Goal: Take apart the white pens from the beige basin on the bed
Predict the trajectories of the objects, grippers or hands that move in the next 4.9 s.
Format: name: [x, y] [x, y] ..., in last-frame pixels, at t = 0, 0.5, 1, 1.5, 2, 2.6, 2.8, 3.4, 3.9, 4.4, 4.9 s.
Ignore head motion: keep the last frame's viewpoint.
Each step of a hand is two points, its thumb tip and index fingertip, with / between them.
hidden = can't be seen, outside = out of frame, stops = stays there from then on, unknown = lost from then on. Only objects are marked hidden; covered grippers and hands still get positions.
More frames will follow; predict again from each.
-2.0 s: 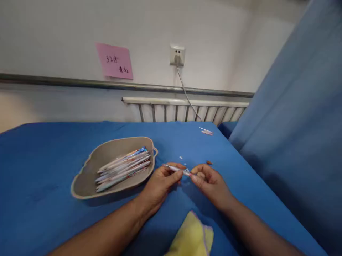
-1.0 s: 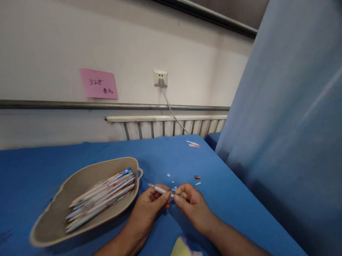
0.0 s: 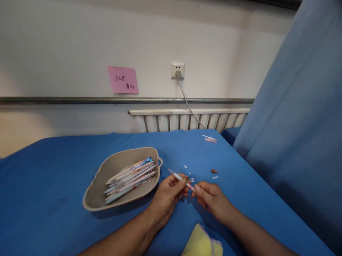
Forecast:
white pen (front section with refill): [180, 178] [180, 178] [180, 177] [179, 182] [179, 183] [178, 176] [178, 176] [180, 177] [192, 185] [200, 206] [209, 206]
white pen rear barrel with red print: [191, 187] [191, 187] [191, 185] [190, 192] [192, 191] [192, 186] [192, 185] [192, 185] [209, 178] [210, 186] [228, 173]
left hand: [188, 180]/[187, 179] [190, 181]/[188, 178] [190, 181]/[185, 180] [188, 184]/[185, 184] [187, 185]/[187, 186] [183, 176]/[187, 177] [183, 176]/[186, 176] [187, 179]/[186, 178] [195, 188]/[192, 186] [206, 205]/[205, 203] [211, 210]/[211, 208]
right hand: [194, 184]/[194, 198] [194, 182]/[193, 196] [190, 187]/[194, 195] [192, 190]/[193, 202] [194, 195]/[200, 207] [193, 190]/[198, 193] [193, 188]/[197, 193] [196, 187]/[199, 196] [209, 174]/[211, 178] [208, 177]/[214, 184] [227, 168]/[232, 175]

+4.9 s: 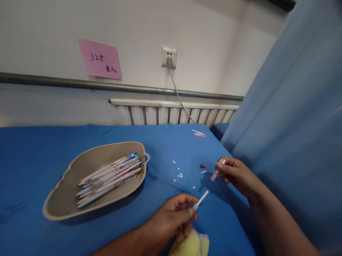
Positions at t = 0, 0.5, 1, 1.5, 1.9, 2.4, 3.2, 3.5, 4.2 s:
white pen (front section with refill): [197, 205] [194, 203] [194, 203] [190, 196] [191, 195] [191, 195] [189, 193] [188, 193] [186, 192]
white pen rear barrel with red print: [217, 171] [218, 166] [213, 171] [208, 172] [204, 175] [204, 174] [201, 178] [201, 180] [202, 183]
left hand: [199, 209]/[199, 205] [197, 205]/[197, 203] [197, 206]/[197, 204] [194, 199]/[194, 196] [194, 199]/[195, 196] [194, 198]/[194, 194] [192, 195]/[190, 194] [193, 197]/[189, 192] [188, 189]/[187, 199]
right hand: [217, 165]/[220, 172] [219, 160]/[223, 168] [212, 164]/[217, 172] [206, 166]/[210, 173] [205, 166]/[203, 171] [202, 171]/[205, 177] [199, 179]/[198, 182] [199, 180]/[200, 184] [201, 186]/[200, 186]

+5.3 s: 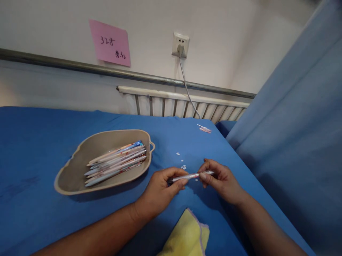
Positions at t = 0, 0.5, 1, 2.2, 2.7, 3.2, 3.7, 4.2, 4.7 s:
white pen (front section with refill): [184, 178] [187, 177] [180, 176] [178, 172] [179, 174] [178, 174] [178, 174] [180, 177] [180, 179]
white pen rear barrel with red print: [203, 174] [204, 175] [195, 177] [190, 178] [191, 179] [190, 178] [190, 179] stops
left hand: [188, 180]/[190, 179] [185, 173]/[186, 183] [188, 182]/[186, 178] [187, 177]/[184, 175] [190, 179]/[185, 178] [188, 178]/[184, 177] [188, 178]/[185, 178] [190, 183]/[185, 181] [190, 183]/[186, 181]
right hand: [200, 174]/[200, 177] [201, 178]/[201, 179] [198, 178]/[196, 179] [193, 179]/[192, 182] [192, 181]/[191, 182] [191, 182]/[189, 182] [192, 179]/[191, 178] [194, 174]/[197, 179] [193, 179]/[196, 180]

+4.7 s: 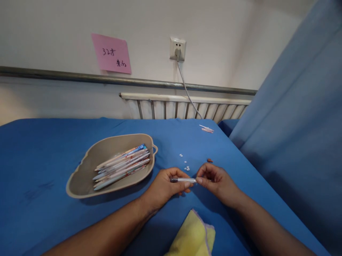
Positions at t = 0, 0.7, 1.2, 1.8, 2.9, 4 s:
white pen (front section with refill): [184, 180] [186, 186] [190, 183] [192, 181] [189, 184] hidden
white pen rear barrel with red print: [196, 181] [199, 186] [201, 183] [208, 176] [201, 174] hidden
left hand: [193, 184]/[189, 182] [195, 192]/[193, 190] [194, 185]/[195, 188] [192, 180]/[192, 187] [193, 183]/[192, 190] [125, 165]/[127, 164]

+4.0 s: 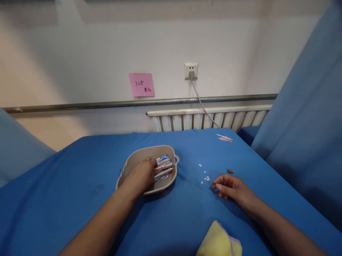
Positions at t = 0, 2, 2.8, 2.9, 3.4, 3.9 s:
thin white pen refill: [223, 136] [218, 133] [227, 166] [230, 174] [237, 174] [243, 178]
left hand: [156, 170]/[156, 169] [210, 203]/[213, 204] [213, 194]/[214, 197] [213, 194]/[214, 197] [214, 193]/[214, 196] [230, 188]/[230, 190]
right hand: [215, 186]/[214, 187] [217, 136]/[220, 133] [228, 169]/[228, 170] [230, 176]/[231, 177] [241, 171]/[239, 174] [256, 173]/[255, 175]

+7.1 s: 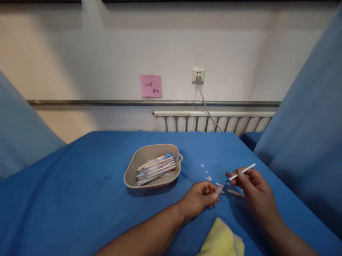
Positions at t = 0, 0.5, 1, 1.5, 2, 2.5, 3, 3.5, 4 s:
thin white pen refill: [241, 172] [233, 173] [225, 183] [222, 180] [220, 178] [226, 183] [224, 186] hidden hidden
translucent pen front section: [219, 191] [219, 189] [218, 192] [215, 189] [214, 185] [218, 189] stops
white pen rear barrel with pink print: [236, 193] [236, 193] [236, 193] [236, 193] [234, 173] [237, 167] [230, 174] stops
left hand: [223, 197]/[219, 196] [223, 195]/[221, 194] [221, 191]/[223, 194] [221, 191]/[220, 191] [220, 188]/[219, 188] [222, 192]/[221, 192] [223, 193]/[221, 195] [226, 196]/[222, 195] [227, 199]/[220, 194]
right hand: [238, 173]/[236, 173] [229, 174]/[228, 175] [232, 173]/[228, 168] [240, 171]/[239, 173] [235, 180]/[238, 182] [240, 168]/[236, 171] [231, 177]/[229, 178] [230, 177]/[229, 179] [230, 179]/[228, 179]

